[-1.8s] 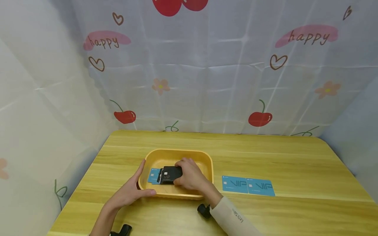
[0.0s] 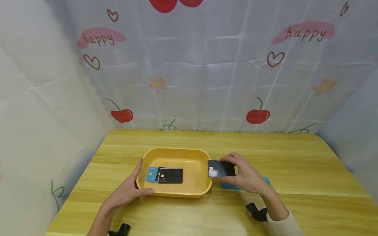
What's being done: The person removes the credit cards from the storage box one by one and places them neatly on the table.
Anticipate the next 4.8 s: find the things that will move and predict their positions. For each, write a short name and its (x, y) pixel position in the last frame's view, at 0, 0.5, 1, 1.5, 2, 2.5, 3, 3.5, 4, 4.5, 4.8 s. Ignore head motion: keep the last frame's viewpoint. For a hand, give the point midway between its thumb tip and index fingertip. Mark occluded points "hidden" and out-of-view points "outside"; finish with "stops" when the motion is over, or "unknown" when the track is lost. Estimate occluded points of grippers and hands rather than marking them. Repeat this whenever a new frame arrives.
black VIP card: (221, 169) (242, 175) (261, 179) (277, 183) (285, 188) stops
right hand: (221, 171) (241, 175) (259, 180) (275, 184) (282, 188) (285, 187) (284, 186) (284, 187) (283, 179) (277, 176) (263, 174)

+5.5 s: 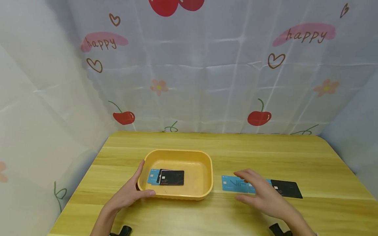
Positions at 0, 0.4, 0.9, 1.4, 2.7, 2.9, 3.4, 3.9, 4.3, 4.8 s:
right hand: (234, 184) (222, 181) (208, 178) (194, 176) (176, 177) (174, 178) (175, 179) (175, 180) (174, 177) (174, 175)

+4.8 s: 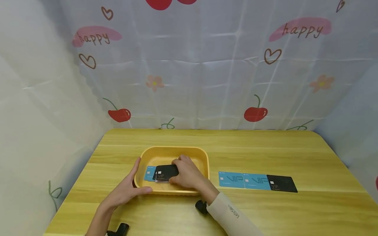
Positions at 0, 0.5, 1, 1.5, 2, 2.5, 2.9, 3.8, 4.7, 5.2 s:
black VIP card: (167, 172) (169, 171) (170, 170) (183, 173) (191, 178) (202, 182) (214, 185) (230, 192) (238, 201) (236, 200)
right hand: (171, 172) (172, 171) (173, 170) (185, 173) (194, 180) (204, 183) (217, 185) (231, 192) (237, 202) (235, 200)

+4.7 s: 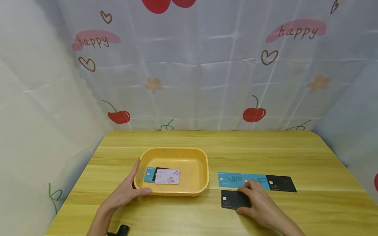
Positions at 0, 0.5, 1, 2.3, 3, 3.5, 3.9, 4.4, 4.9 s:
black VIP card: (236, 200) (234, 199) (233, 197) (234, 194) (229, 194) stops
right hand: (236, 202) (234, 200) (236, 199) (233, 193) (221, 186) (208, 180) (195, 176) (184, 177) (175, 178)

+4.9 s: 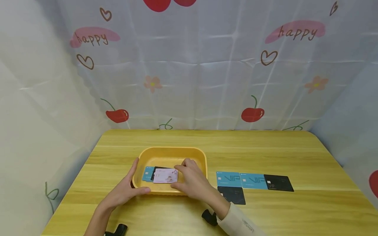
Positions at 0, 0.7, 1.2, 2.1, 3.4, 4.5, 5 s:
pale pink card: (166, 176) (165, 176) (165, 176) (165, 177) (166, 175) (175, 176) (182, 177)
right hand: (174, 177) (169, 177) (166, 177) (167, 179) (168, 176) (175, 177) (182, 179)

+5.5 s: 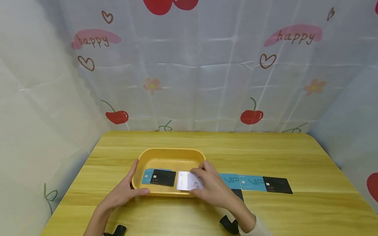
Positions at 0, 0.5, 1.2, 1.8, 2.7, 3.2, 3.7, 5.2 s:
pale pink card: (190, 181) (197, 186) (203, 189) (221, 193) (248, 200) (254, 201) stops
right hand: (190, 183) (196, 188) (202, 191) (220, 195) (246, 201) (252, 201) (256, 203) (255, 197)

